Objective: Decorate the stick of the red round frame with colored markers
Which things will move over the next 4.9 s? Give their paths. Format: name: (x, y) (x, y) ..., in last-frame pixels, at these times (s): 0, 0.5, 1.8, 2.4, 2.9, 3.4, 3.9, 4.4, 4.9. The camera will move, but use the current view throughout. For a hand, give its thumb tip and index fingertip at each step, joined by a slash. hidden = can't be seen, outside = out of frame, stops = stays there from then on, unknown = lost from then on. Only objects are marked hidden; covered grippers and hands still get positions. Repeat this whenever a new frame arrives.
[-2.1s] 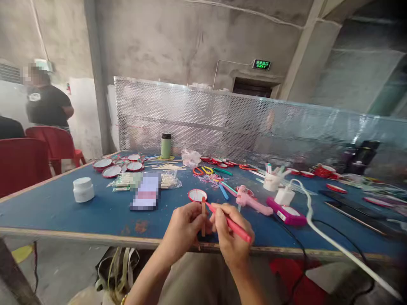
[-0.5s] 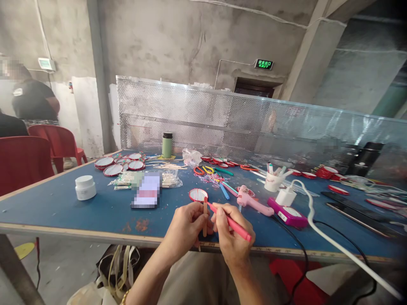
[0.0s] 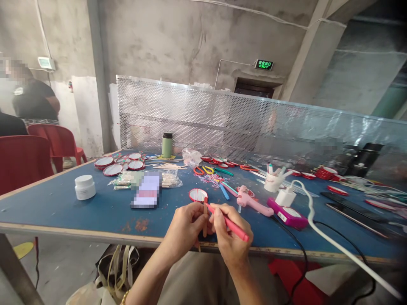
red marker: (228, 222) (229, 221) (240, 216) (224, 205) (213, 197) (213, 197) (213, 197) (223, 203) (224, 201)
teal marker: (230, 189) (230, 189) (230, 189) (230, 189) (230, 189) (224, 183) (219, 177) (219, 178) (238, 184)
left hand: (210, 216)/(211, 225) (211, 215)/(211, 224) (210, 210)/(208, 216) (211, 213)/(210, 217) (211, 214)/(210, 218) (210, 214)/(210, 218) (210, 213)/(209, 218) (212, 211)/(209, 216) (209, 205)/(203, 212)
right hand: (219, 210)/(211, 212) (219, 209)/(212, 211) (238, 214)/(230, 203) (224, 189)/(223, 189) (241, 168)/(240, 171) (221, 184)/(223, 179) (215, 174)/(214, 180) (219, 185)/(217, 183) (231, 189)/(224, 185)

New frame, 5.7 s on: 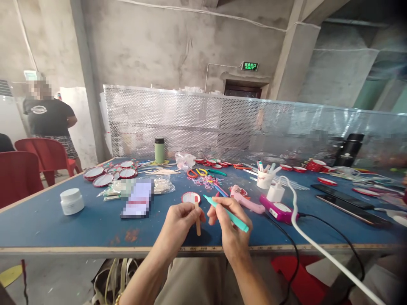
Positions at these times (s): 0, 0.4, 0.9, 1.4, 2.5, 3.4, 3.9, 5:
teal marker: (227, 213) (222, 224) (219, 225) stops
left hand: (206, 206)/(204, 221) (202, 208)/(200, 221) (201, 214)/(200, 230) (200, 214)/(198, 232) stops
right hand: (219, 204)/(215, 203) (210, 211)/(207, 209) (210, 212)/(206, 213) stops

